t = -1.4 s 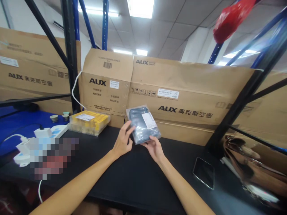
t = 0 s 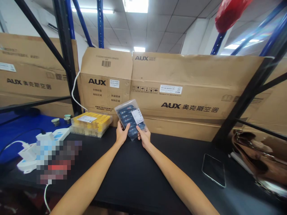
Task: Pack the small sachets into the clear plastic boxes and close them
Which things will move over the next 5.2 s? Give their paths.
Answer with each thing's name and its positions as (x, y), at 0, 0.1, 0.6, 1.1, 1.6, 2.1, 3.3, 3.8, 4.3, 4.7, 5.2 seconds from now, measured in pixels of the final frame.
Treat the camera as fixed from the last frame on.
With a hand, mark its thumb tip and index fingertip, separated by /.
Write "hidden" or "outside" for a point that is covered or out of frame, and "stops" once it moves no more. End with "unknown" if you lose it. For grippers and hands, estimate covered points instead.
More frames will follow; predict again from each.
clear plastic box with white label: (130, 119) (127, 118) (122, 112) (126, 91) (122, 83) (115, 82) (178, 151) (176, 152) stops
clear plastic box with white label: (91, 121) (91, 121) (91, 121) (91, 121) (91, 121) (91, 121) (91, 120) (89, 117) (113, 105) (143, 121) (131, 128)
bunch of yellow sachets: (93, 121) (93, 121) (93, 121) (93, 121) (93, 121) (93, 121) (90, 119) (88, 117) (111, 105) (143, 122) (131, 130)
left hand: (129, 123)/(124, 119) (126, 122)/(120, 117) (120, 115)/(111, 108) (123, 98)/(114, 88) (120, 91)/(109, 82) (114, 91)/(104, 86) (107, 128)/(105, 116) (99, 122)/(98, 115) (119, 131)/(120, 127) (137, 151)/(144, 148) (126, 133)/(124, 128)
right hand: (136, 126)/(140, 127) (135, 128)/(139, 127) (135, 129)/(134, 131) (132, 130)/(133, 133) (132, 130)/(132, 134) (133, 128)/(134, 133) (182, 164)/(185, 156) (181, 165)/(184, 157) (151, 162)/(148, 152) (145, 137)/(143, 128) (135, 145)/(140, 135)

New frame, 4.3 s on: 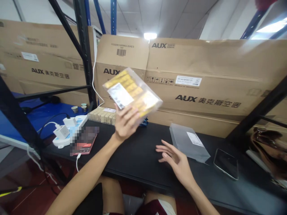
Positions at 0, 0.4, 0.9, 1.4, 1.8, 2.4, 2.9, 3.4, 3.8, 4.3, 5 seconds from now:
clear plastic box with white label: (132, 94) (159, 112) (146, 119) (143, 117) (145, 120) (138, 110) (143, 98) (144, 86) (141, 102) (199, 136) (195, 139)
bunch of yellow sachets: (131, 94) (158, 113) (145, 120) (143, 119) (144, 122) (141, 120) (146, 121) (147, 127) (147, 127) (147, 127) (145, 126)
left hand: (137, 120)/(141, 116) (152, 139)/(159, 137) (141, 122)/(138, 118) (139, 120)/(135, 117) (138, 118)/(133, 115) (135, 110)/(131, 106) (140, 97)/(136, 92) (142, 86)/(136, 81) (136, 101)/(131, 100) (116, 129)/(110, 123) (134, 137)/(139, 126)
right hand: (166, 150)/(162, 141) (160, 127)/(158, 119) (150, 134)/(153, 125) (154, 130)/(156, 131) (151, 131)/(155, 139) (145, 139)/(146, 136) (144, 140)/(144, 139) (143, 141)/(143, 142) (156, 133)/(153, 124) (206, 146)/(200, 145) (203, 151)/(196, 155)

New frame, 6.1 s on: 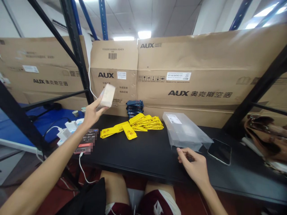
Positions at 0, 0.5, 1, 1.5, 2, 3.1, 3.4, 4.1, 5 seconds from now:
clear plastic box with white label: (106, 97) (152, 127) (135, 131) (132, 129) (133, 130) (144, 118) (145, 114) (139, 82) (148, 135)
bunch of cream sachets: (107, 97) (150, 128) (135, 132) (132, 129) (133, 130) (144, 117) (145, 118) (148, 122) (147, 128)
left hand: (107, 108)/(105, 98) (133, 143)/(137, 134) (132, 136)/(130, 130) (129, 134)/(129, 129) (130, 135)/(131, 130) (141, 121)/(136, 114) (142, 115)/(137, 111) (138, 89)/(131, 85) (136, 131)/(137, 135)
right hand: (175, 148)/(176, 155) (156, 141)/(159, 133) (145, 146)/(148, 139) (145, 148)/(147, 143) (146, 148)/(148, 145) (148, 146)/(153, 135) (146, 151)/(153, 136) (145, 152)/(148, 140) (154, 149)/(152, 143)

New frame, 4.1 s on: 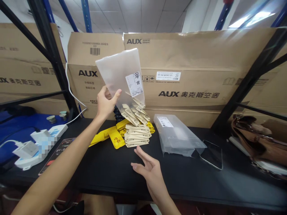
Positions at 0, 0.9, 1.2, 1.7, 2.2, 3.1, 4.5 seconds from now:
clear plastic box with white label: (123, 81) (135, 145) (184, 133) stops
bunch of cream sachets: (136, 127) (135, 135) (134, 138) stops
left hand: (122, 89)/(115, 85) (120, 141)/(123, 144) (124, 152)/(125, 149) (126, 158)/(130, 156) (125, 159)/(128, 159) (124, 158)/(129, 158) (119, 164)/(121, 163)
right hand: (133, 164)/(137, 148) (142, 164)/(140, 153) (192, 145)/(186, 144) (191, 145)/(183, 155) (157, 128)/(153, 129) unknown

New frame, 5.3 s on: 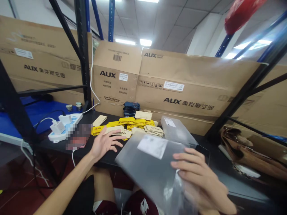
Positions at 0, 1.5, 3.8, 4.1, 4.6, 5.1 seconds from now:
clear plastic box with white label: hidden (127, 128) (113, 117) (120, 122) (121, 122) (126, 120)
yellow sachet with red lettering: hidden (129, 102) (101, 138) (104, 138) (106, 139) (108, 138)
yellow sachet with red lettering: hidden hidden hidden (149, 106) (152, 104) (155, 108)
left hand: (113, 129)/(124, 135) (106, 131)/(105, 130) (97, 130)/(103, 129) (102, 130)/(105, 130) (104, 130)/(107, 128) (106, 129)/(109, 128)

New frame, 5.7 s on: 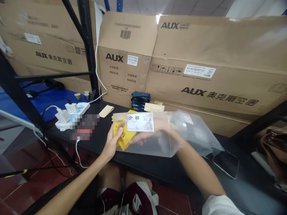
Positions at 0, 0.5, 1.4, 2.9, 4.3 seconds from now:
clear plastic box with white label: (147, 133) (142, 125) (106, 105) (122, 112) (148, 131)
yellow sachet with red lettering: (117, 131) (109, 130) (98, 131) (106, 130) (113, 131)
yellow sachet with red lettering: (127, 135) (115, 128) (102, 127) (109, 127) (116, 130)
yellow sachet with red lettering: hidden hidden (126, 115) (160, 92) hidden
left hand: (122, 127)/(123, 122) (118, 124)/(116, 120) (90, 120)/(98, 115) (105, 119)/(107, 116) (123, 131)/(120, 119)
right hand: (129, 146)/(132, 144) (130, 113)/(130, 111) (130, 118)/(125, 119) (166, 102)/(169, 82) unknown

